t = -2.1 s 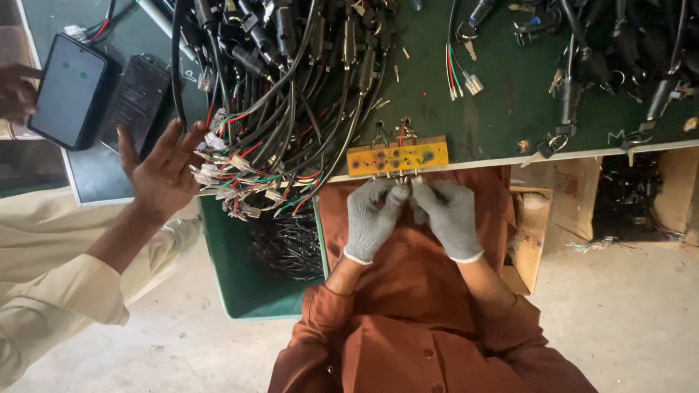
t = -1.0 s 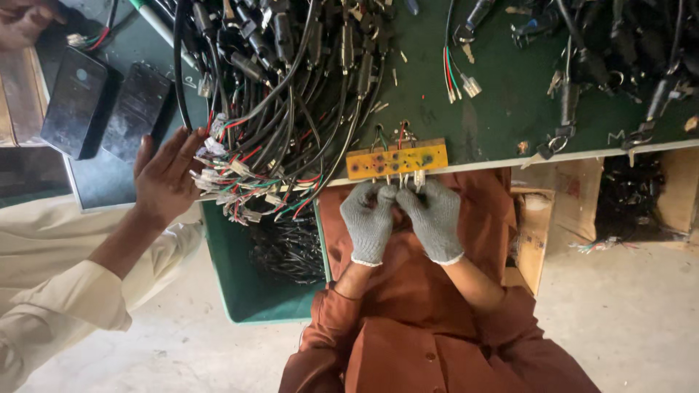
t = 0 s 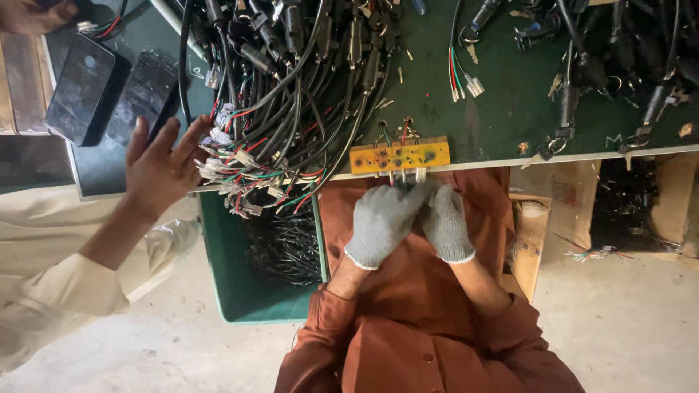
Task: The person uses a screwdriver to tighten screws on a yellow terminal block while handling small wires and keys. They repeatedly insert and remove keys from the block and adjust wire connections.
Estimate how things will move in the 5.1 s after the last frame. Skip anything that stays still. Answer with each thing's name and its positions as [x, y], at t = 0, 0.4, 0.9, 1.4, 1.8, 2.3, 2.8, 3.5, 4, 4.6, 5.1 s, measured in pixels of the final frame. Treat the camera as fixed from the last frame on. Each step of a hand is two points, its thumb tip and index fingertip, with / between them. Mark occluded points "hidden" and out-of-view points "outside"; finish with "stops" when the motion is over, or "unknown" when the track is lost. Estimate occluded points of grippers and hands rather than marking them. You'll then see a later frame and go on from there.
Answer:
black ignition switch with cable: [415, 181] [398, 198] [397, 194] [398, 199] [402, 203] [467, 197] [431, 256] [438, 256] stops
left hand: [410, 202]/[426, 184] [382, 188]/[385, 190] [384, 186]/[384, 190] [384, 190]/[383, 195] [391, 189]/[387, 186] [391, 184]/[391, 185] [396, 210]/[380, 194] [428, 253]/[449, 227] stops
right hand: [443, 184]/[417, 181] [408, 186]/[407, 189] [407, 183]/[405, 187] [406, 184]/[404, 195] [397, 198]/[399, 184] [508, 203]/[512, 192] [452, 275]/[462, 271] [440, 266]/[449, 261] [441, 265]/[448, 258] [437, 262]/[445, 255] [437, 264]/[439, 255]

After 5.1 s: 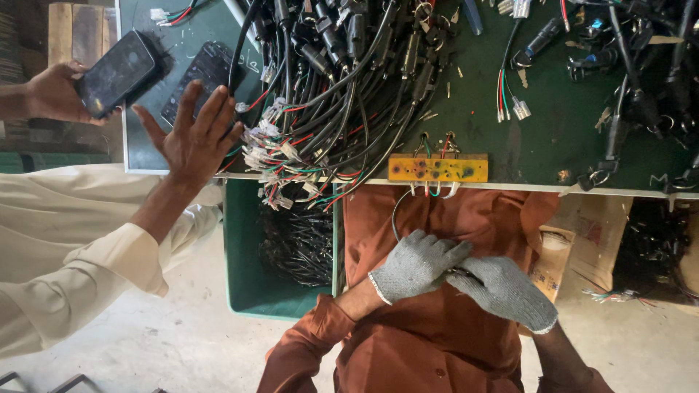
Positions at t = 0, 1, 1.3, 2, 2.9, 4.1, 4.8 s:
black ignition switch with cable: [455, 272] [454, 270] [454, 270] [451, 270] [428, 253] [452, 289] hidden
left hand: [450, 271]/[467, 243] [448, 271]/[468, 241] [447, 269]/[467, 241] [446, 272]/[459, 241] [432, 248]/[442, 246] [256, 98]/[207, 46] [424, 250]/[441, 228]
right hand: [452, 283]/[455, 274] [452, 279]/[459, 274] [450, 279]/[456, 272] [449, 281]/[451, 272] [468, 252]/[473, 243] [513, 249]/[514, 240] unknown

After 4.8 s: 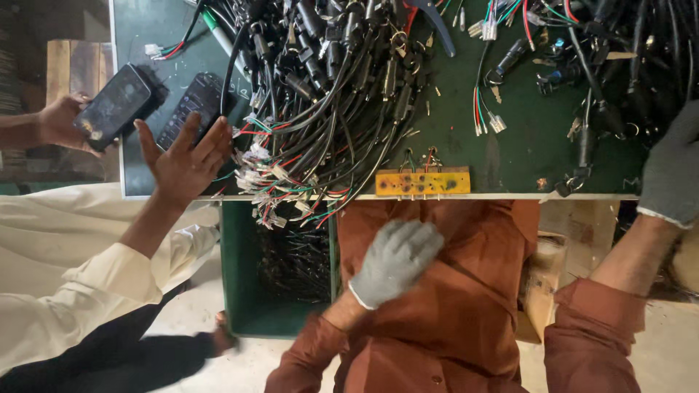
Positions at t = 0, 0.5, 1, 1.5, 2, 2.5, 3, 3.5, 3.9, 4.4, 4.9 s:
black ignition switch with cable: hidden hidden [650, 136] [406, 240] [436, 222] [432, 236] [435, 233] [434, 236] [432, 229] [427, 222] [426, 230]
left hand: [418, 262]/[434, 239] [437, 283]/[456, 262] [432, 284]/[451, 259] [414, 244]/[416, 221] [426, 226]/[423, 222] [422, 216]/[420, 223] [424, 217]/[422, 224] [423, 220]/[422, 229] [424, 217]/[421, 228] [434, 228]/[419, 210] [409, 215]/[410, 224]

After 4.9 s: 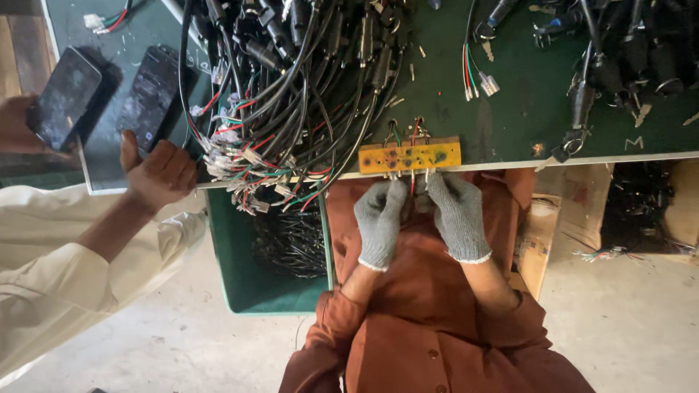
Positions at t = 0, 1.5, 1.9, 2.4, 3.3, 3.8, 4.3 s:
black ignition switch with cable: [417, 201] [407, 188] [413, 184] [465, 180] [451, 232] [432, 253] [425, 248]
left hand: [399, 186]/[401, 195] [392, 181]/[388, 186] [398, 177]/[395, 183] [396, 164]/[396, 173] [393, 170]/[392, 177] [398, 176]/[388, 179] [408, 194]/[399, 183]
right hand: [431, 175]/[425, 184] [408, 191]/[409, 191] [405, 191]/[407, 180] [496, 188]/[500, 173] [493, 236]/[487, 230] [454, 264]/[459, 259] [440, 262]/[447, 256]

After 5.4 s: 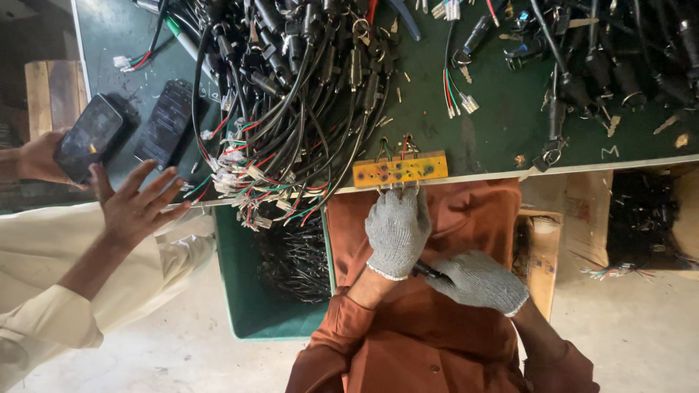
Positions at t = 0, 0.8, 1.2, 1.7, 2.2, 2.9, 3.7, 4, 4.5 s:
black ignition switch with cable: [424, 270] [415, 247] [403, 240] [407, 242] [418, 249] [404, 251] [440, 257] [436, 259] [428, 260]
small keys on a ring: hidden hidden [465, 212] [448, 229] [431, 252] [439, 260] [493, 231] [484, 237] [472, 243]
left hand: [421, 193]/[414, 195] [420, 255]/[425, 240] [412, 241]/[416, 236] [415, 237]/[423, 232] [434, 250]/[426, 239] [412, 244]/[425, 239] [398, 197]/[401, 204] [390, 200]/[387, 203] [387, 199]/[386, 203]
right hand: [432, 280]/[436, 273] [432, 259]/[435, 261] [467, 219]/[464, 208] [449, 230]/[454, 227] [444, 251]/[439, 239] [436, 254]/[440, 245] [472, 244]/[471, 242] [463, 248]/[462, 242] [454, 251]/[455, 244]

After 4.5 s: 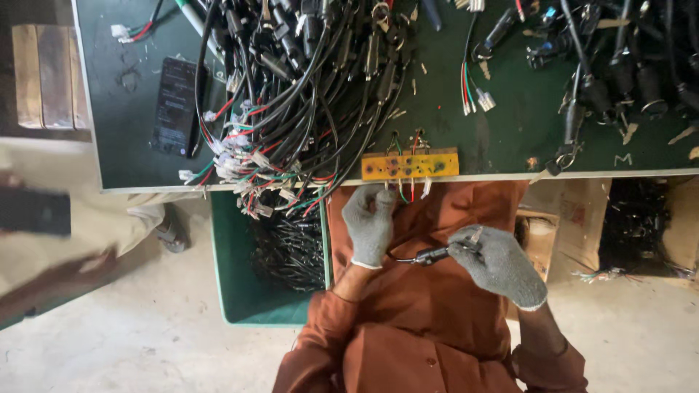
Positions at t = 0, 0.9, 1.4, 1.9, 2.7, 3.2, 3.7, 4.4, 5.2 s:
black ignition switch with cable: [426, 257] [425, 233] [366, 100] hidden hidden hidden hidden hidden hidden
black ignition switch with cable: hidden hidden hidden [589, 82] [589, 82] [567, 66] [547, 92] [400, 196] [439, 207]
small keys on a ring: [472, 241] [470, 227] hidden hidden hidden hidden hidden hidden hidden
left hand: [389, 192]/[387, 196] [420, 235]/[422, 223] [355, 152]/[351, 118] [350, 109]/[335, 83] [341, 114]/[330, 92] [336, 125]/[328, 103] [337, 126]/[330, 102] [404, 200]/[399, 173] [421, 218]/[421, 200]
right hand: [453, 249]/[454, 241] [443, 233]/[444, 229] [484, 248]/[479, 238] [535, 126]/[534, 129] [514, 130]/[517, 128] [552, 101]/[576, 87] [533, 120]/[549, 119] [419, 223]/[419, 216] [447, 192]/[442, 200]

